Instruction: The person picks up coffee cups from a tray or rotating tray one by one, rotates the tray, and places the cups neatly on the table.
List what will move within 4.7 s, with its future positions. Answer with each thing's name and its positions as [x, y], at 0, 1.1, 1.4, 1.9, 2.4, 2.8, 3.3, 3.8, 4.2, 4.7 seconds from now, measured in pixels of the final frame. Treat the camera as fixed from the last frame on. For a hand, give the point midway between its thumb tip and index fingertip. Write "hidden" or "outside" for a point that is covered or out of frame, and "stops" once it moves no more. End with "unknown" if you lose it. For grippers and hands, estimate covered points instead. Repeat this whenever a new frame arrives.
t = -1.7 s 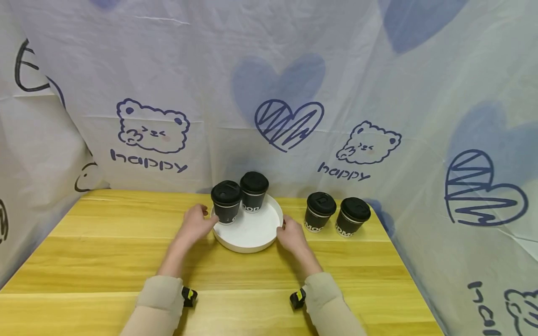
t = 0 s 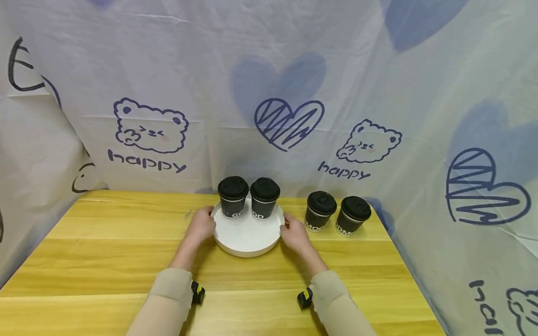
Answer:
black lidded coffee cup: [233, 196] [237, 195] [237, 195] [239, 195] [241, 195] [242, 194] [245, 193] [247, 193] [249, 193] [251, 193]
black lidded coffee cup: [264, 198] [267, 200] [267, 201] [268, 203] [269, 204] [270, 205] [271, 208] stops
left hand: [213, 210] [214, 221] stops

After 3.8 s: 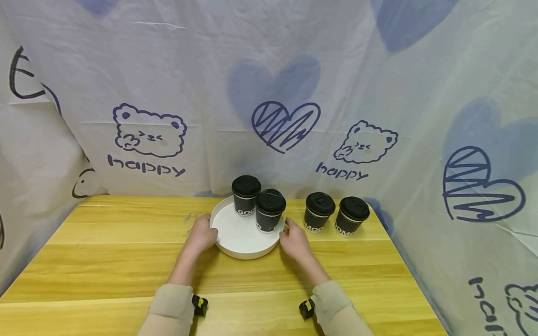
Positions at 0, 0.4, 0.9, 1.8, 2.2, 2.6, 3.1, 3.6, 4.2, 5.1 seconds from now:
right hand: [282, 221] [281, 219] [279, 222] [277, 221] [275, 218] [273, 215] [270, 211] [269, 213] [268, 213] [276, 211]

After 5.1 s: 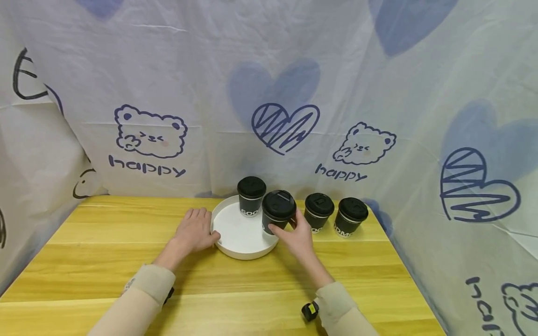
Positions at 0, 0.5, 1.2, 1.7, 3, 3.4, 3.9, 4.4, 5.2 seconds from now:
black lidded coffee cup: [277, 212] [287, 218] [304, 227] [320, 236] [361, 244] stops
right hand: [275, 211] [285, 216] [301, 225] [316, 233] [358, 242] [363, 242] [365, 241] [368, 227] [328, 196]

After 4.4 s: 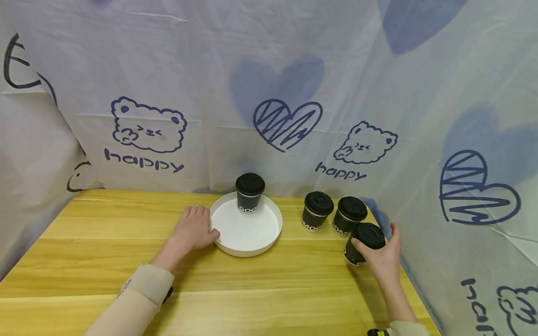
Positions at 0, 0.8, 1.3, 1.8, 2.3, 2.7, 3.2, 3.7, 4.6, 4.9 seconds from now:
right hand: [367, 226] [329, 195] [295, 201] [281, 211] [278, 217] [278, 218] [278, 221] [276, 224] [278, 210] [279, 211]

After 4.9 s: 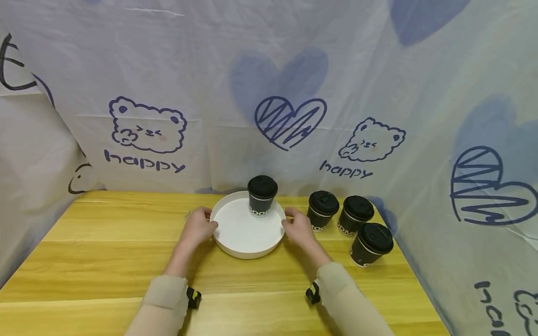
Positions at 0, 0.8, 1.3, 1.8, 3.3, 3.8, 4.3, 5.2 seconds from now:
black lidded coffee cup: [261, 195] [265, 197] [267, 198] [268, 200] [271, 204] [272, 206] stops
right hand: [282, 212] [283, 220] [281, 223] [283, 215] [282, 221] [283, 218] [282, 221] [276, 210]

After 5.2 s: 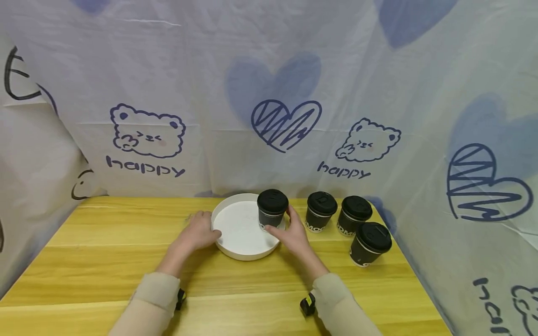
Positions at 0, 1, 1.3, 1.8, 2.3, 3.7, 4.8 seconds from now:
black lidded coffee cup: [272, 209] [272, 209] [272, 209] [272, 210] [273, 211] [292, 219] [319, 235]
right hand: [274, 211] [271, 208] [271, 209] [271, 210] [272, 209] [291, 216] [315, 232]

